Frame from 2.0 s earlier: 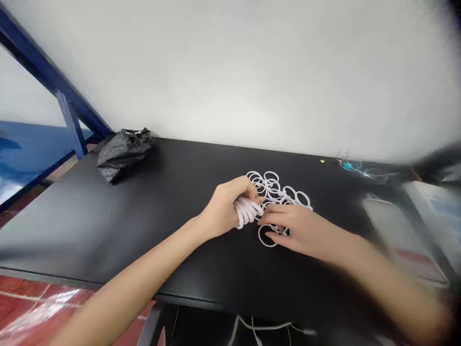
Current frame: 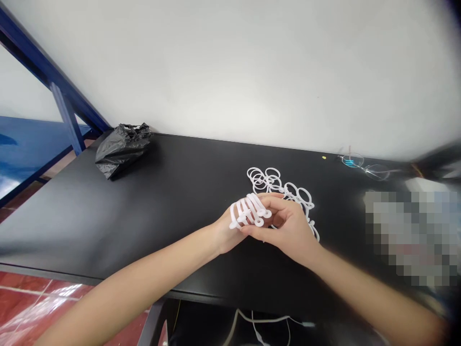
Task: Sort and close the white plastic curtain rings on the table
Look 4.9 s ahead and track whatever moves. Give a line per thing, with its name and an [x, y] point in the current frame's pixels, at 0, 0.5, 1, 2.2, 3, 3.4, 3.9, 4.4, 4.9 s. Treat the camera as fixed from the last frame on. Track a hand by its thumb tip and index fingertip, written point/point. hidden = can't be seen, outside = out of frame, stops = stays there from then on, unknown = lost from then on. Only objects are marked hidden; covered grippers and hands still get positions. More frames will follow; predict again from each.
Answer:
bunch of white curtain rings: [249, 212] [249, 214] [263, 223] [259, 215] [262, 219] [268, 224] [216, 200] [198, 173] [194, 178]
left hand: [273, 209]/[284, 200] [272, 208]/[277, 188] [267, 224]/[273, 214] [257, 219]/[275, 209] [266, 219]/[282, 205] [271, 209]/[282, 215] [205, 196]/[203, 203] [199, 178]/[194, 171] [196, 178]/[195, 165]
right hand: [239, 235]/[245, 219] [238, 248]/[241, 220] [257, 258]/[250, 242] [249, 233]/[250, 241] [263, 227]/[262, 256] [272, 240]/[265, 267] [273, 201]/[262, 190] [311, 182]/[301, 183] [281, 190]/[273, 186]

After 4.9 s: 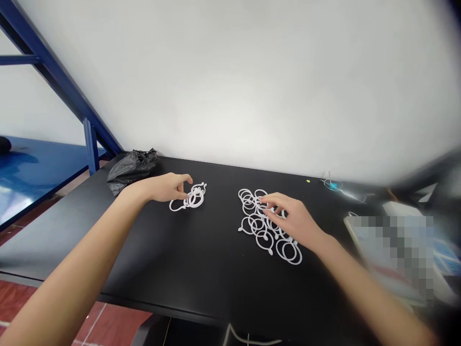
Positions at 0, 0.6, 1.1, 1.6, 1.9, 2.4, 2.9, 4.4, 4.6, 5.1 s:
bunch of white curtain rings: [247, 198] [240, 191] [246, 192] [244, 195] [234, 203] [229, 215] [234, 221] [246, 229] stops
left hand: [192, 197]/[192, 185] [240, 196]/[238, 186] [246, 191]/[242, 189] [243, 189]/[248, 190] [242, 192]/[254, 189] [248, 205]/[243, 193] [250, 212]/[261, 196] [262, 237]/[270, 222] [260, 239]/[269, 220] [253, 231]/[261, 213]
right hand: [265, 210]/[259, 206] [247, 195]/[245, 192] [249, 196]/[249, 198] [264, 193]/[262, 189] [262, 196]/[261, 194] [257, 183]/[257, 185] [268, 191]/[258, 196] [251, 252]/[237, 247] [246, 233]/[238, 247] [239, 239]/[238, 252]

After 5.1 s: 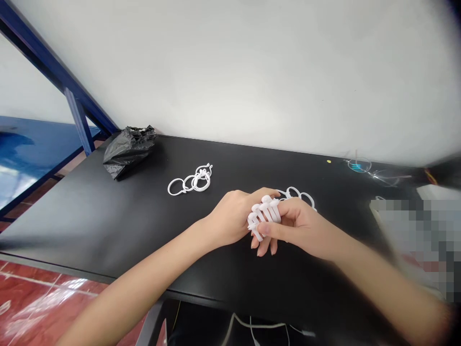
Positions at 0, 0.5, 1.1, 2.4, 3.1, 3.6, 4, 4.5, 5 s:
bunch of white curtain rings: [264, 215] [264, 216] [271, 229] [277, 233] [273, 221] [209, 190] [210, 191] [214, 190] [214, 190]
left hand: [268, 218]/[278, 198] [266, 216]/[274, 195] [282, 228]/[292, 212] [273, 229]/[290, 205] [266, 217]/[273, 219] [204, 187]/[201, 193] [208, 181]/[207, 171] [250, 202]/[257, 193] [254, 207]/[261, 206]
right hand: [255, 230]/[254, 244] [250, 238]/[253, 236] [269, 246]/[270, 261] [280, 239]/[275, 266] [277, 229]/[270, 252] [286, 199]/[274, 196] [303, 188]/[293, 186] [295, 198]/[294, 197] [287, 209]/[286, 212]

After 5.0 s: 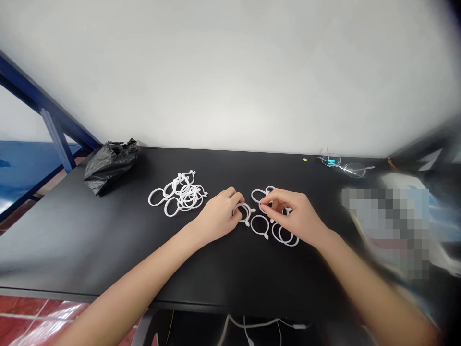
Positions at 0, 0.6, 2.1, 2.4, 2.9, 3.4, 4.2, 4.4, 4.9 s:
bunch of white curtain rings: [242, 213] [237, 207] [234, 204] [240, 203] [239, 202] [241, 203] [242, 203] [245, 208] [248, 226]
left hand: [236, 209]/[244, 207] [239, 210]/[243, 186] [239, 184]/[239, 175] [236, 182]/[240, 172] [235, 178]/[241, 169] [236, 179]/[243, 172] [252, 204]/[250, 187] [254, 210]/[254, 193] [265, 229]/[274, 219]
right hand: [264, 206]/[264, 210] [264, 212]/[262, 216] [257, 198]/[257, 202] [257, 206]/[257, 206] [268, 202]/[265, 197] [268, 199]/[267, 197] [260, 208]/[259, 207] [258, 212]/[253, 199] [244, 228]/[253, 235]

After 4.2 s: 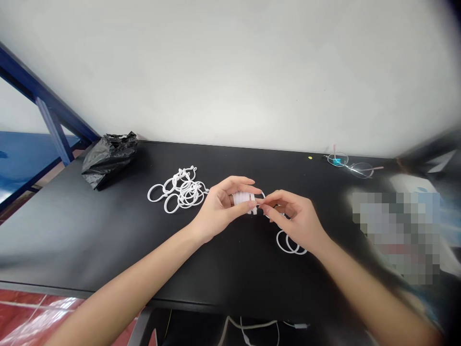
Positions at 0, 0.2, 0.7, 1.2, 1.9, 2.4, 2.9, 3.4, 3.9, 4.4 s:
bunch of white curtain rings: [246, 202] [249, 208] [252, 227] [259, 217] [248, 213] [250, 221] [253, 225] [253, 234] [259, 237] [258, 234]
left hand: [256, 203]/[254, 185] [259, 210]/[258, 192] [270, 230]/[280, 220] [253, 220]/[273, 198] [257, 211]/[255, 218] [267, 219]/[262, 225] [250, 231]/[261, 218] [246, 240]/[261, 224] [255, 236]/[269, 215] [259, 229]/[261, 220]
right hand: [264, 208]/[262, 207] [261, 212]/[256, 198] [247, 229]/[256, 236] [262, 219]/[254, 211] [253, 248]/[252, 211] [240, 247]/[246, 236] [246, 233]/[244, 242] [255, 216]/[241, 257] [245, 244]/[245, 262] [242, 257]/[249, 268]

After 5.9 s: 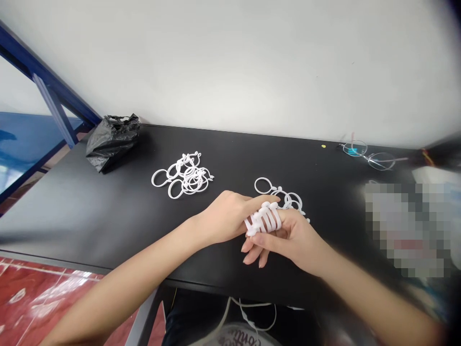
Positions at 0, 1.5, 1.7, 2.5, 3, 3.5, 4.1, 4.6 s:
bunch of white curtain rings: [263, 219] [268, 210] [267, 215] [266, 215] [167, 167] [175, 180] stops
white curtain ring: [263, 185] [263, 185] [263, 185] [263, 185] [263, 185] [263, 185] [264, 186] [249, 182]
left hand: [263, 220]/[275, 202] [256, 205]/[263, 192] [255, 208]/[250, 212] [259, 216]/[269, 217] [155, 170]/[164, 177] [169, 173]/[168, 159] [268, 185]/[269, 171] [250, 177]/[252, 166]
right hand: [250, 237]/[248, 245] [261, 217]/[259, 239] [258, 223]/[256, 250] [262, 223]/[257, 250] [291, 180]/[281, 175] [308, 169]/[299, 169] [285, 194]/[289, 190] [280, 186]/[282, 189]

